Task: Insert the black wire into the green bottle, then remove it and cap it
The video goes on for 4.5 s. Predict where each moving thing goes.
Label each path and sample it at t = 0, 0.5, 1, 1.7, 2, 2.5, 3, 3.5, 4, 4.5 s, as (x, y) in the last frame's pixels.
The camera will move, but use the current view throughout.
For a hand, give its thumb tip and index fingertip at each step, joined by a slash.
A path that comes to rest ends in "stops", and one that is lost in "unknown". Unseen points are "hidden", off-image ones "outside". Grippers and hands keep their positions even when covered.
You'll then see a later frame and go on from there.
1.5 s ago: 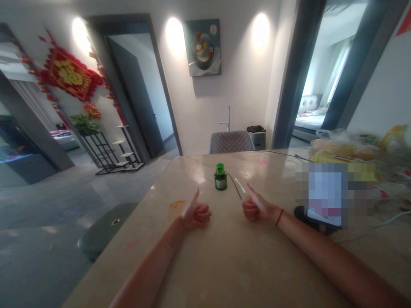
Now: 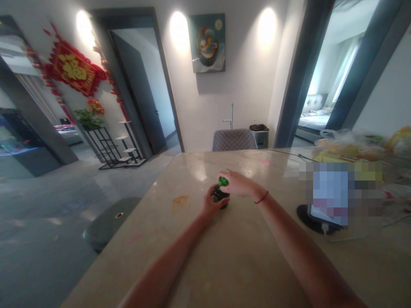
right hand: (221, 188)/(217, 183) (222, 187)/(223, 166) (221, 185)/(221, 168) (220, 182)/(220, 173) (220, 183)/(220, 170) (221, 185)/(219, 177) (221, 186)/(218, 169) (223, 185)/(224, 175) (220, 185)/(219, 172) (222, 189)/(218, 171)

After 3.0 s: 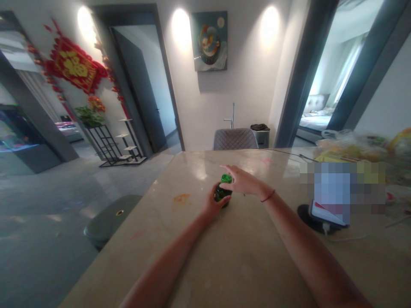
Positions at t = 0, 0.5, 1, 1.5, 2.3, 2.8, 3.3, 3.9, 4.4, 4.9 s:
right hand: (223, 185)/(220, 168) (225, 184)/(226, 174) (222, 184)/(221, 171) (223, 187)/(220, 170) (225, 185)/(221, 174) (225, 186)/(219, 174) (224, 183)/(221, 174) (225, 186)/(221, 167) stops

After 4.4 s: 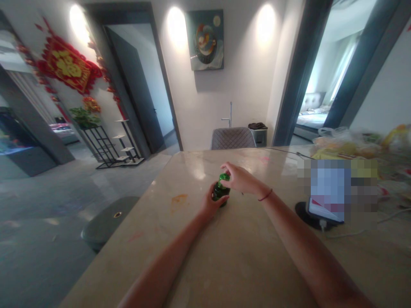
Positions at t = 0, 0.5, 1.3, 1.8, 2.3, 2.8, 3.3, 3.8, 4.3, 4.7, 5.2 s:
green bottle cap: (225, 178) (224, 178) (224, 180) (223, 178) (247, 172) (255, 181) (258, 179) stops
thin black wire: hidden hidden hidden hidden (236, 180) (236, 180) (237, 188) (236, 181) (238, 189) (241, 181) (242, 147)
left hand: (228, 197)/(220, 182) (227, 196)/(219, 182) (228, 197)/(219, 182) (228, 197)/(219, 183) (228, 197)/(220, 183) (228, 197)/(219, 183) (228, 198)/(220, 184) (227, 199)/(217, 185) (230, 204)/(220, 184) (230, 205)/(223, 188) (231, 207)/(224, 190)
right hand: (223, 184)/(219, 170) (220, 181)/(218, 167) (223, 183)/(218, 167) (224, 183)/(218, 171) (248, 176)/(247, 174) (249, 171)/(252, 167) (240, 186)/(241, 184) (237, 188)/(234, 186) (241, 195)/(239, 189) (239, 182)/(242, 186) (237, 154)/(236, 156)

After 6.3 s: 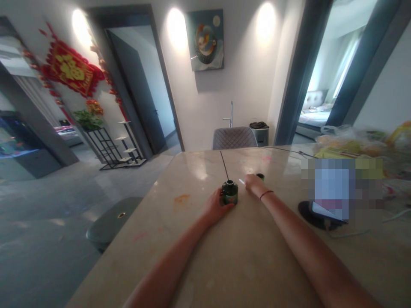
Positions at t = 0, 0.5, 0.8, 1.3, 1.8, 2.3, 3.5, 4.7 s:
dark green glass bottle: (229, 193) (230, 194) (230, 193) (230, 195) (230, 194) (230, 194) (231, 194) (229, 184)
thin black wire: (225, 166) (225, 166) (225, 166) (225, 166) (225, 166) (225, 166) (226, 166) (226, 158)
short white stick: (243, 182) (238, 168) (236, 164) (230, 180) (232, 180) (229, 182) (229, 182) (229, 173)
left hand: (233, 207)/(227, 190) (233, 207)/(227, 191) (233, 206)/(227, 191) (234, 206)/(227, 191) (234, 206)/(228, 191) (234, 206)/(227, 190) (223, 203)/(226, 191) (219, 202)/(225, 195)
right hand: (248, 186)/(246, 184) (239, 167)/(235, 168) (237, 164)/(236, 158) (229, 181)/(226, 174) (232, 183)/(231, 182) (233, 182)/(231, 181) (229, 204)/(228, 188) (232, 195)/(231, 181)

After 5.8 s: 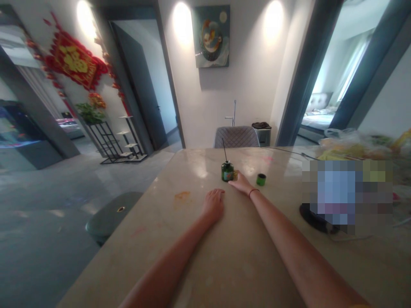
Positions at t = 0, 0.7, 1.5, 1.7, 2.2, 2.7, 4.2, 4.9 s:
thin black wire: (225, 151) (225, 150) (224, 149) (224, 149) (224, 149) (222, 149) (242, 138) (246, 199)
short white stick: (227, 163) (227, 161) (226, 160) (226, 160) (226, 160) (223, 160) (234, 150) (253, 182)
left hand: (219, 202)/(225, 194) (223, 200)/(224, 190) (213, 193)/(212, 176) (214, 196)/(220, 180) (214, 195)/(218, 194) (214, 197)/(217, 197) stops
right hand: (229, 182)/(231, 171) (228, 181)/(230, 173) (247, 187)/(243, 169) (253, 194)/(238, 181) (232, 163)/(232, 158) (224, 158)/(223, 159) (237, 140)/(236, 142) (252, 197)/(246, 201)

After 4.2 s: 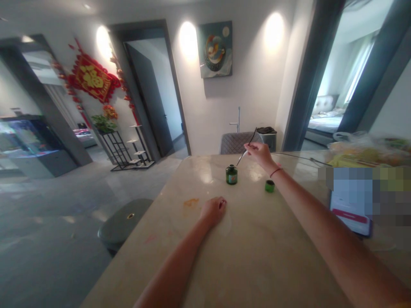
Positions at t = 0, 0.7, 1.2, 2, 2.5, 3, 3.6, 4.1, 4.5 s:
dark green glass bottle: (231, 175) (231, 175) (231, 175) (231, 175) (233, 183) (237, 192) stops
green bottle cap: (270, 186) (270, 186) (270, 186) (270, 186) (270, 186) (264, 180) (259, 174) (247, 167) (238, 178)
thin black wire: (249, 145) (256, 206) (260, 205) (267, 202) stops
short white stick: (242, 157) (263, 189) (260, 188) (255, 190) (255, 190) (255, 190) (255, 190) (255, 190) hidden
right hand: (244, 147)/(244, 149) (262, 204)/(255, 208) (260, 201)/(257, 205) (231, 175)/(232, 164) (231, 179)/(233, 175) (246, 178)/(242, 172) (257, 177)/(261, 173) (243, 171)/(245, 164) (237, 186)/(235, 175)

